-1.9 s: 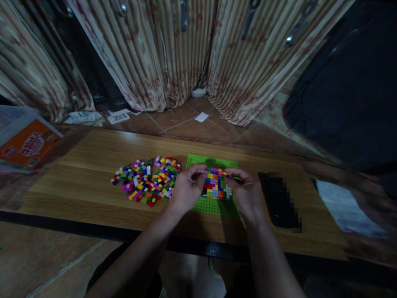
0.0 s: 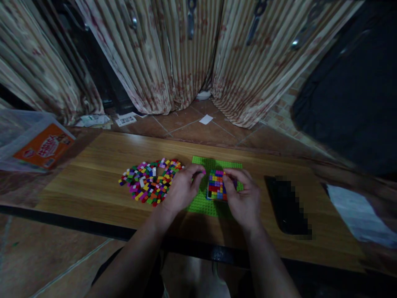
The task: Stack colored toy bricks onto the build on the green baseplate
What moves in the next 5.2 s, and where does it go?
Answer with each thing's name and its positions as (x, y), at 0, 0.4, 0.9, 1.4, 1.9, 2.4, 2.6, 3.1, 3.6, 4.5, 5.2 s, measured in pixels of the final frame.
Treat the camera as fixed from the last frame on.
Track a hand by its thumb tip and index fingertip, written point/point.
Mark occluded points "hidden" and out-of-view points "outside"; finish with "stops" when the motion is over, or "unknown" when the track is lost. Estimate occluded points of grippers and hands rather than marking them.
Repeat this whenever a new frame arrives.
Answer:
left hand: (202, 175)/(207, 174) (211, 180)/(216, 173) (210, 180)/(216, 174) (212, 180)/(217, 173) (211, 178)/(216, 174) (212, 179)/(216, 176) (212, 178)/(216, 176) (211, 179)/(216, 177) (211, 179)/(214, 177) (222, 183)/(228, 176) (220, 181)/(228, 171)
right hand: (226, 177)/(222, 172) (218, 180)/(213, 174) (218, 180)/(210, 178) (220, 179)/(213, 176) (234, 174)/(228, 170) (234, 175)/(230, 173) (228, 178)/(225, 176) (227, 181)/(226, 180) (226, 179)/(228, 178) (237, 175)/(235, 174) (232, 176)/(232, 174)

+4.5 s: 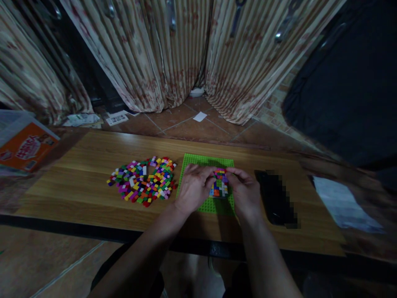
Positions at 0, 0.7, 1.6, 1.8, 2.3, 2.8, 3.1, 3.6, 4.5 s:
left hand: (213, 179)/(219, 172) (211, 178)/(218, 168) (210, 178)/(218, 165) (210, 177)/(217, 165) (205, 181)/(210, 169) (179, 285)/(185, 277) (165, 284)/(168, 269) (165, 259)/(163, 251) (154, 243)/(154, 243)
right hand: (227, 171)/(226, 170) (222, 172)/(223, 170) (220, 175)/(218, 169) (225, 174)/(227, 166) (247, 183)/(243, 177) (184, 234)/(177, 227) (180, 233)/(171, 225) (176, 240)/(169, 231) (214, 251)/(213, 250)

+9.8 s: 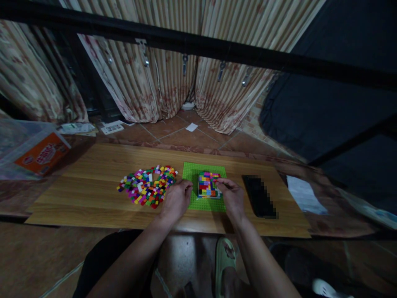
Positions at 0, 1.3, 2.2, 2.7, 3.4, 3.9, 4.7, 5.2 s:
left hand: (190, 188)/(194, 187) (212, 183)/(216, 182) (211, 185)/(214, 181) stops
right hand: (216, 182)/(217, 181) (230, 185)/(222, 182) stops

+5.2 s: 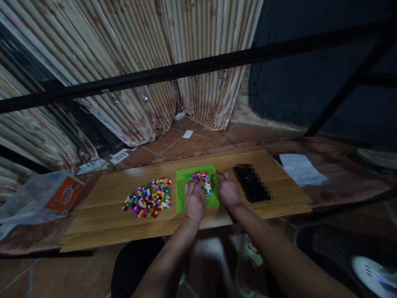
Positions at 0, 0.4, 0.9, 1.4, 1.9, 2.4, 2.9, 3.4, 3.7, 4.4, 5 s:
white brick: hidden hidden hidden hidden hidden hidden hidden hidden (169, 180) (191, 183) (203, 190)
left hand: (199, 188)/(205, 181) (192, 191)/(195, 181) (146, 191)/(144, 192) (152, 190)/(148, 193) (162, 186)/(162, 187) (169, 185)/(169, 184) (168, 181)/(169, 184) (158, 186)/(161, 187) (168, 182)/(173, 182) (191, 185)/(195, 181) (204, 191)/(209, 190)

